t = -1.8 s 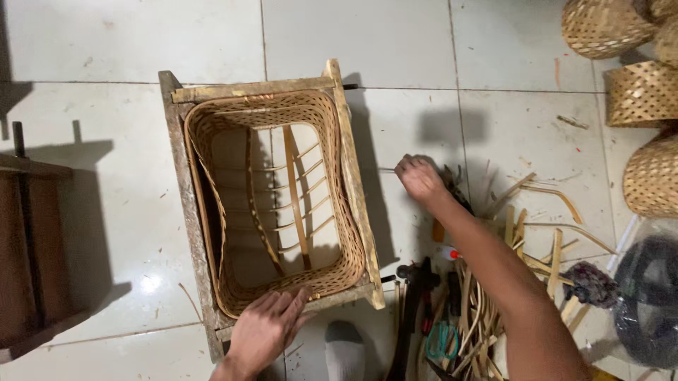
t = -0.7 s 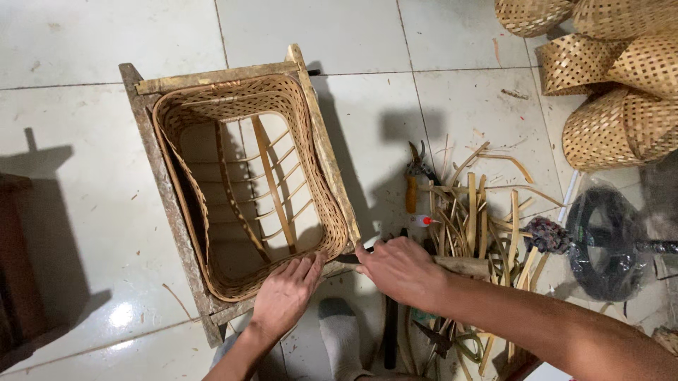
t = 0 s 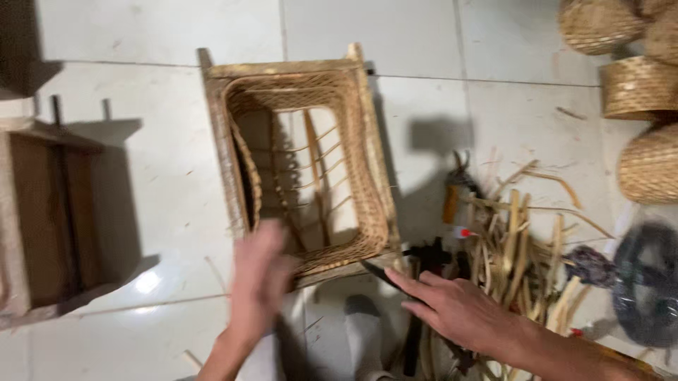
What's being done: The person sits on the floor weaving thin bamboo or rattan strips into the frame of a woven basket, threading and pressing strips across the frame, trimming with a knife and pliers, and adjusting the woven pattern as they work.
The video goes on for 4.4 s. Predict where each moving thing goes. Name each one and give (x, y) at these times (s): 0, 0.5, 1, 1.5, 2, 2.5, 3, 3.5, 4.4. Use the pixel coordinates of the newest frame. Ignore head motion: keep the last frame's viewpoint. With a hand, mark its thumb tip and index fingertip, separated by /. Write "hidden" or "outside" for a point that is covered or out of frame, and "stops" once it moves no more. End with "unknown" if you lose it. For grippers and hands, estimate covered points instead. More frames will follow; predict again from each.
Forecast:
woven basket in wooden mold frame: (302, 175) (311, 171) (303, 177) (294, 174) (295, 164) (297, 161) (298, 165) (299, 162) (303, 169)
knife with dark blade and wooden handle: (429, 309) (341, 318) (326, 333) (357, 242) (282, 165) (254, 161) (223, 188) (261, 147) (355, 168)
left hand: (289, 260)/(276, 229) (256, 260)/(238, 231) (266, 264)/(234, 232) (267, 276)/(238, 246) (275, 293)/(247, 261) (273, 290)/(252, 260) (272, 289)/(251, 259) (273, 256)/(244, 230) (261, 265)/(230, 234)
right hand: (405, 307)/(385, 266) (301, 310)/(295, 283) (294, 326)/(295, 295) (352, 238)/(314, 230) (266, 212)/(275, 195) (259, 199)/(274, 188) (247, 202)/(249, 192) (252, 190)/(268, 172) (335, 177)/(323, 171)

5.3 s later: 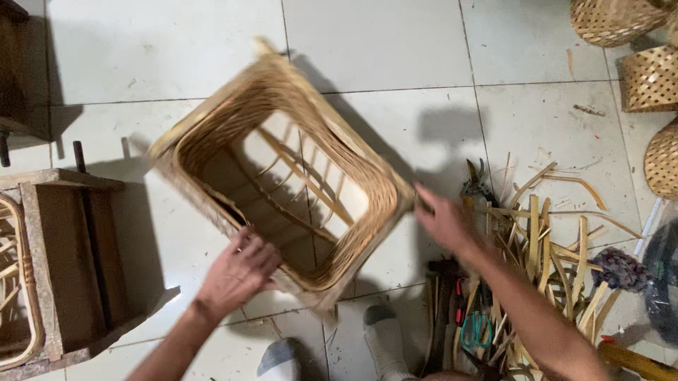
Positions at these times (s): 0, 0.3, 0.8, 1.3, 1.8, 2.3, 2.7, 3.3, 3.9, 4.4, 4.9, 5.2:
woven basket in wooden mold frame: (284, 180) (264, 196) (265, 195) (270, 186) (268, 189) (267, 191) (268, 190) (268, 195) (294, 188) (316, 211) (316, 209) (312, 202)
knife with dark blade and wooden handle: (450, 222) (456, 270) (433, 299) (429, 302) (436, 314) (417, 292) (435, 318) (446, 166) (443, 253) (442, 232) (322, 85) (306, 67)
left hand: (279, 288)/(277, 255) (332, 296)/(313, 265) (328, 276)/(319, 256) (331, 277)/(306, 272) (311, 286)/(321, 258) (332, 278)/(324, 275) (326, 285)/(331, 261) (236, 286)/(169, 279) (250, 193)/(198, 179) (249, 205)/(220, 186) (259, 186)/(229, 160) (259, 188)/(230, 160)
right hand: (419, 210)/(420, 187) (412, 256)/(399, 239) (417, 299)/(392, 276) (416, 297)/(387, 268) (422, 305)/(392, 278) (401, 293)/(390, 277) (418, 311)/(393, 278) (420, 157)/(425, 147) (417, 233)/(417, 243) (425, 227)/(415, 222) (282, 98)/(282, 96) (276, 84)/(277, 95)

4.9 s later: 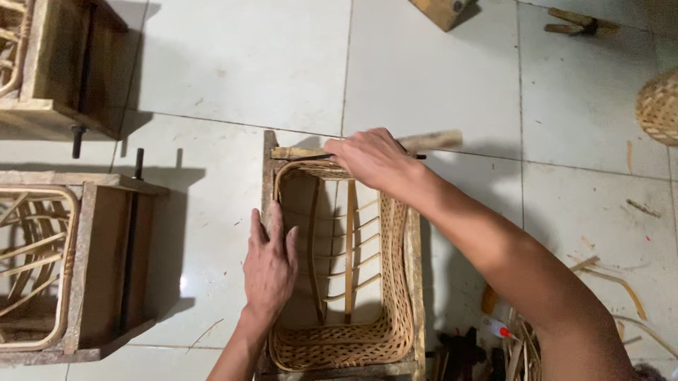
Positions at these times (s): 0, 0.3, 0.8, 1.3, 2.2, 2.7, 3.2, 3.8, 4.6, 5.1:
knife with dark blade and wooden handle: (376, 148) (361, 126) (358, 114) (310, 103) (284, 122) (251, 93) (311, 73) (480, 173) (492, 223) (452, 288)
left hand: (294, 230)/(273, 201) (294, 232)/(274, 201) (292, 231)/(272, 201) (277, 249)/(274, 201) (288, 241)/(274, 202) (268, 258)/(251, 207) (280, 247)/(255, 209) (367, 186)/(349, 142) (378, 186)/(369, 139) (437, 295)/(384, 249)
right hand: (335, 154)/(335, 151) (332, 137)/(331, 146) (325, 144)/(329, 148) (298, 144)/(303, 146) (280, 167)/(284, 169) (256, 131)/(262, 135) (302, 107)/(303, 118) (428, 178)/(431, 180) (444, 195)/(446, 203) (425, 245)/(426, 259)

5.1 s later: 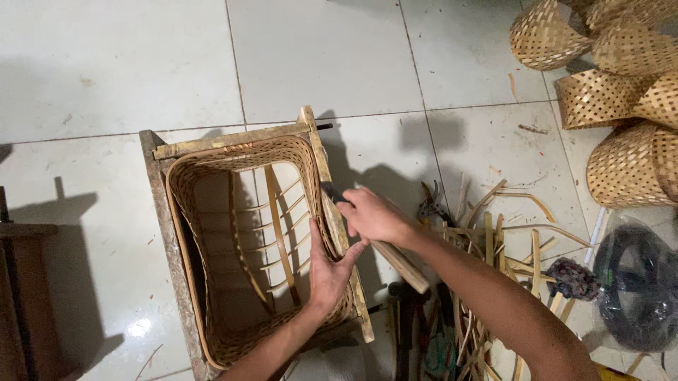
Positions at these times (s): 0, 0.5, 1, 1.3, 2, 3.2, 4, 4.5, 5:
woven basket in wooden mold frame: (260, 249) (260, 249) (260, 249) (260, 249) (263, 232) (255, 245) stops
knife with dark blade and wooden handle: (371, 235) (369, 238) (391, 235) (388, 238) stops
long thin rattan strip: hidden hidden hidden hidden hidden hidden outside outside (230, 357)
left hand: (363, 247)/(308, 219) (355, 252)/(312, 216) (301, 251)/(279, 219) (199, 335)/(145, 309) (229, 305)/(196, 274) outside outside (212, 354)/(215, 341) outside
right hand: (341, 204)/(346, 217) (339, 210)/(345, 218) (385, 216)/(392, 204) (379, 221)/(385, 217) (308, 215)/(335, 173) unknown

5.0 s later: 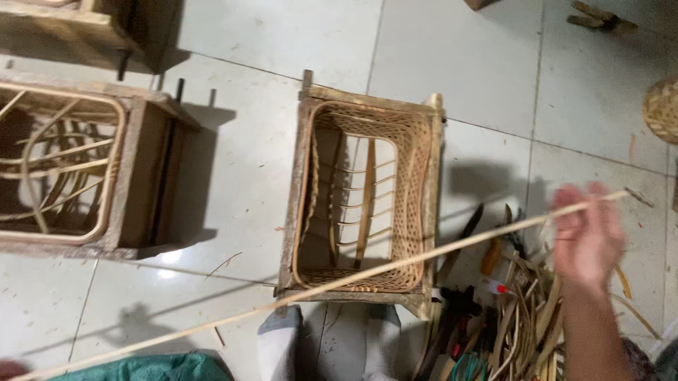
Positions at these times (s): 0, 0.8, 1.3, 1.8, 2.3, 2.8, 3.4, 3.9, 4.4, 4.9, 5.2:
long thin rattan strip: (318, 289) (444, 372) outside (367, 290) (358, 297) (351, 295) (362, 326) (348, 326) (354, 328) stops
left hand: (12, 319)/(15, 302) (283, 237)/(298, 225) (250, 283)/(224, 232) (329, 190)/(323, 151) (308, 200)/(314, 159) (318, 235)/(305, 218) (334, 328)/(322, 319) (402, 340)/(402, 330) (396, 340)/(407, 327) (375, 133)/(385, 118) (324, 166)/(341, 158)
right hand: (594, 200)/(587, 186) (393, 192)/(368, 224) (469, 285)/(481, 252) (428, 190)/(442, 170) (408, 202)/(412, 174) (401, 203)/(412, 177) (402, 225)/(414, 195) (401, 225)/(413, 195) (400, 225)/(412, 198) (399, 230)/(415, 199) (393, 232)/(441, 203)

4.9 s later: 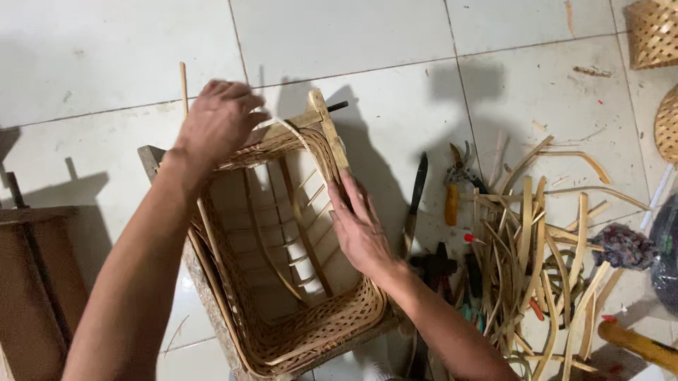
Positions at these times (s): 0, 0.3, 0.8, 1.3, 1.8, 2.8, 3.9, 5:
long thin rattan strip: (318, 342) (320, 344) (322, 344) (325, 342) (329, 342) (341, 346) (325, 348) (331, 337)
short flat bamboo strip: hidden hidden hidden hidden hidden hidden (494, 250) (444, 246)
left hand: (261, 124)/(263, 101) (220, 185)/(236, 168) (268, 153)/(262, 156) (234, 193)/(267, 151) (277, 204)/(274, 178) (277, 147)/(241, 152) (273, 148)/(232, 153) (294, 140)/(255, 128)
right hand: (334, 216)/(333, 180) (324, 226)/(366, 169) (336, 206)/(358, 174) (321, 159)/(333, 136) (317, 160)/(339, 131) (334, 187)/(361, 138) (490, 237)/(493, 238) (432, 146)/(438, 103)

